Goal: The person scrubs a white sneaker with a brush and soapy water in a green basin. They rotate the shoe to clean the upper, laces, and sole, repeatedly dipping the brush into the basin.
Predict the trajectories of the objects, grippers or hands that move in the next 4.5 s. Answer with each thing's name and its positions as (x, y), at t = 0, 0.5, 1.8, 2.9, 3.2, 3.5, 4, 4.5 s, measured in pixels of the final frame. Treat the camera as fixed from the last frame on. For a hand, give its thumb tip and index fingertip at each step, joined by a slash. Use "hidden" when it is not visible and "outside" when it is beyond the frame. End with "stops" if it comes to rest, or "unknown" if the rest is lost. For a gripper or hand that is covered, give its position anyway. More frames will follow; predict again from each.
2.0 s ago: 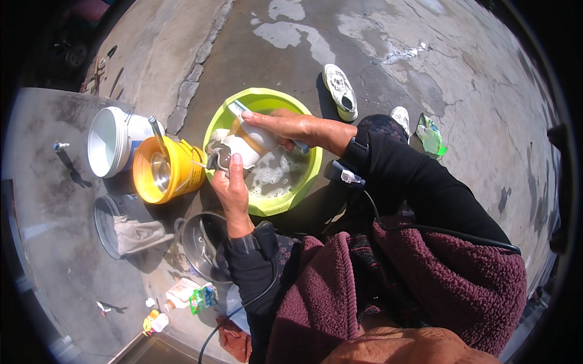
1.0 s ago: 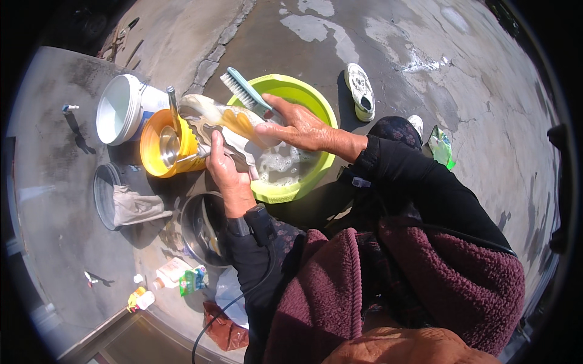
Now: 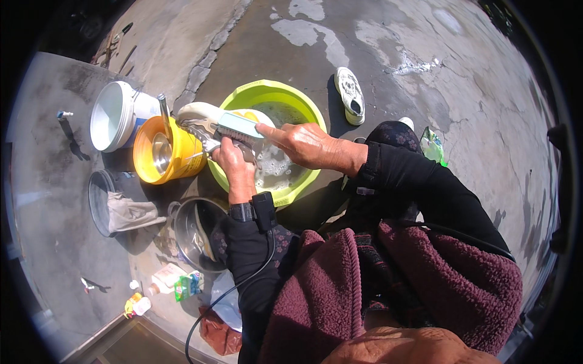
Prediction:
white and brown sneaker with yellow heel: (220, 130) (230, 126) (231, 127) (219, 118) (222, 117) stops
light blue scrub brush: (253, 130) (258, 123) (272, 89) (255, 95) (254, 96) (255, 92) (257, 97) (257, 97)
left hand: (220, 128)/(226, 122) (236, 129)/(241, 125) (223, 131)/(232, 126) (177, 149)/(195, 122) (179, 151)/(191, 122) (187, 143)/(196, 115) (185, 137)/(198, 110) (198, 139)/(208, 117)
right hand: (281, 144)/(261, 124) (281, 140)/(267, 118) (269, 111)/(276, 117) (257, 132)/(257, 116) (258, 137)/(255, 119) (255, 136)/(254, 118) (257, 135)/(256, 122) (260, 145)/(258, 123)

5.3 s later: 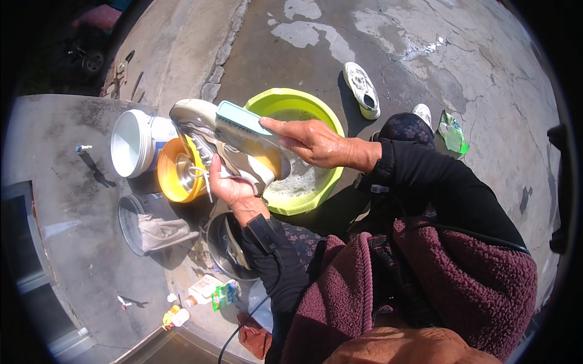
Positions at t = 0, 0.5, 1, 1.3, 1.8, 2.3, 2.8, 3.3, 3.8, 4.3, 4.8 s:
white and brown sneaker with yellow heel: (232, 147) (250, 145) (245, 151) (242, 151) (257, 147) (262, 139) (259, 138) (258, 137) (256, 138) (258, 138) (252, 145)
light blue scrub brush: (257, 126) (257, 119) (261, 136) (263, 140) (254, 106) (273, 86) (274, 91) (272, 94) (272, 92) (273, 95) (255, 100)
left hand: (212, 156)/(219, 139) (233, 147)/(235, 134) (229, 150)/(233, 139) (231, 152)/(233, 137) (236, 152)/(242, 138) (241, 152)/(248, 136) (244, 153)/(252, 138) (242, 154)/(250, 139) (246, 154)/(253, 139) (246, 156)/(252, 139) (234, 155)/(238, 142)
right hand: (283, 143)/(264, 120) (282, 147)/(260, 119) (290, 160)/(266, 133) (288, 156)/(265, 132) (277, 135)/(265, 106) (268, 124)/(272, 111) (260, 131)/(268, 113) (264, 135)/(267, 114) (259, 133)/(269, 114) (261, 134)/(271, 118) (272, 114)/(265, 100)

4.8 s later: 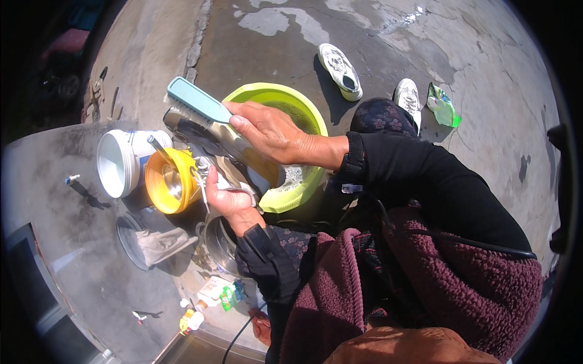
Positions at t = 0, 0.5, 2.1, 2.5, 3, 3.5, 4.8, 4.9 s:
white and brown sneaker with yellow heel: (226, 153) (213, 159) (206, 172) (196, 181) (211, 178) (219, 173) stops
light blue scrub brush: (215, 110) (238, 153) (221, 171) (228, 180) (233, 175) (224, 163) (224, 177) (216, 159)
left hand: (208, 167)/(212, 152) (195, 169)/(195, 155) (188, 186)/(192, 171) (179, 197)/(181, 177) (197, 188)/(198, 170) (202, 186)/(203, 168) (195, 195)/(200, 169) (197, 193)/(202, 168)
right hand: (233, 124)/(226, 107) (263, 169)/(239, 149) (238, 183)/(228, 168) (246, 187)/(229, 175) (252, 180)/(234, 166) (247, 171)/(229, 156) (245, 174)/(222, 166) (239, 161)/(218, 151)

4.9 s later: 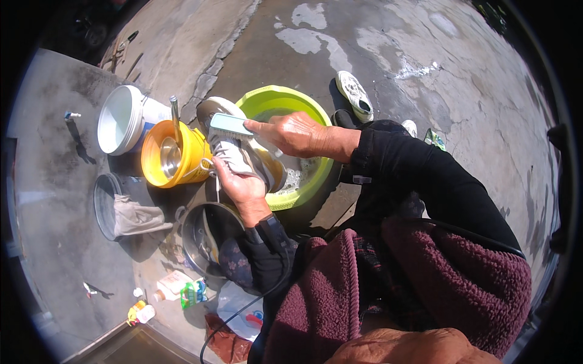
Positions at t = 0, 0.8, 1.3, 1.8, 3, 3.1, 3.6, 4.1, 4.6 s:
white and brown sneaker with yellow heel: (235, 146) (258, 124) (254, 135) (231, 139) (262, 130) (262, 133) (234, 149) (238, 153) (243, 149)
light blue scrub brush: (244, 128) (275, 54) (267, 67) (255, 86) (274, 67) (272, 69) (258, 137) (257, 145) (254, 135)
left hand: (209, 157)/(220, 138) (214, 161)/(227, 129) (221, 159)/(236, 133) (210, 158)/(216, 138) (248, 149)/(250, 131) (253, 145)/(253, 132) (219, 154)/(223, 142) (225, 152)/(230, 141) (229, 151)/(233, 139)
right hand: (265, 136)/(248, 121) (262, 84)/(269, 69) (255, 97)/(258, 84) (276, 105)/(260, 81) (261, 77)/(264, 77) (263, 80)/(268, 80) (275, 151)/(261, 132) (276, 156)/(260, 136) (274, 146)/(259, 126)

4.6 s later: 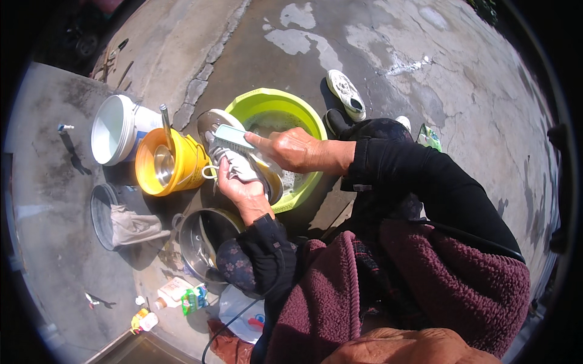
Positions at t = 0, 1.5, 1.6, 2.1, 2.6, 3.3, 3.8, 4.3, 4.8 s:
white and brown sneaker with yellow heel: (235, 155) (219, 152) (225, 145) (232, 145) (244, 140) (226, 147) (224, 144) (230, 147) (231, 148)
light blue scrub brush: (244, 140) (246, 168) (245, 152) (242, 138) (241, 118) (249, 160) (241, 132) (241, 121) (243, 120)
left hand: (220, 157)/(224, 145) (199, 168)/(209, 146) (209, 162)/(219, 142) (216, 158)/(225, 139) (218, 156)/(230, 136) (203, 167)/(212, 146) (199, 165)/(209, 138) (196, 172)/(212, 139) (204, 166)/(214, 140)
right hand: (265, 151)/(249, 131) (271, 175)/(250, 159) (268, 164)/(247, 145) (268, 154)/(249, 132) (261, 141)/(247, 121) (274, 168)/(249, 149) (250, 165)/(251, 139) (257, 150)/(249, 137) (253, 150)/(250, 138)

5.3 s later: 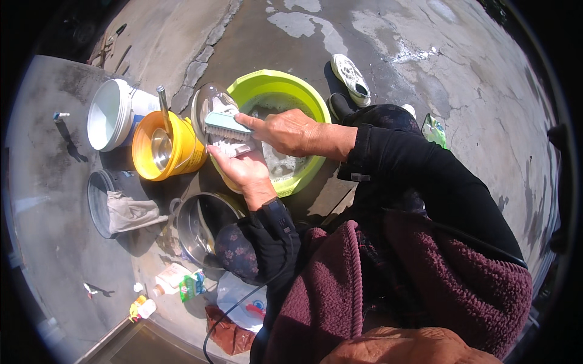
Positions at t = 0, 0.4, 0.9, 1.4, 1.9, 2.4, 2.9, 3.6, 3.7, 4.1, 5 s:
white and brown sneaker with yellow heel: (223, 129) (225, 124) (229, 122) (237, 121) (238, 119) (231, 119) (231, 118) (231, 117) (229, 118) (230, 117) (226, 120)
light blue scrub brush: (239, 126) (244, 96) (247, 95) (242, 80) (227, 159) (242, 96) (237, 110) (233, 103) (232, 107) (232, 103) (226, 124)
left hand: (204, 148)/(216, 122) (198, 153)/(214, 120) (201, 151)/(216, 118) (220, 137)/(233, 118) (233, 148)/(223, 140) (210, 149)/(218, 126) (212, 145)/(226, 118) (208, 147)/(226, 120) (212, 146)/(229, 119) (214, 145)/(230, 118) (211, 146)/(225, 119)
right hand: (259, 135)/(243, 113) (242, 131)/(247, 102) (247, 121)/(253, 108) (249, 118)/(249, 82) (257, 169)/(235, 147) (263, 129)/(257, 118) (257, 135)/(258, 127) (255, 133)/(256, 126) (255, 133)/(257, 124) (255, 131)/(257, 121) (252, 140)/(244, 131)

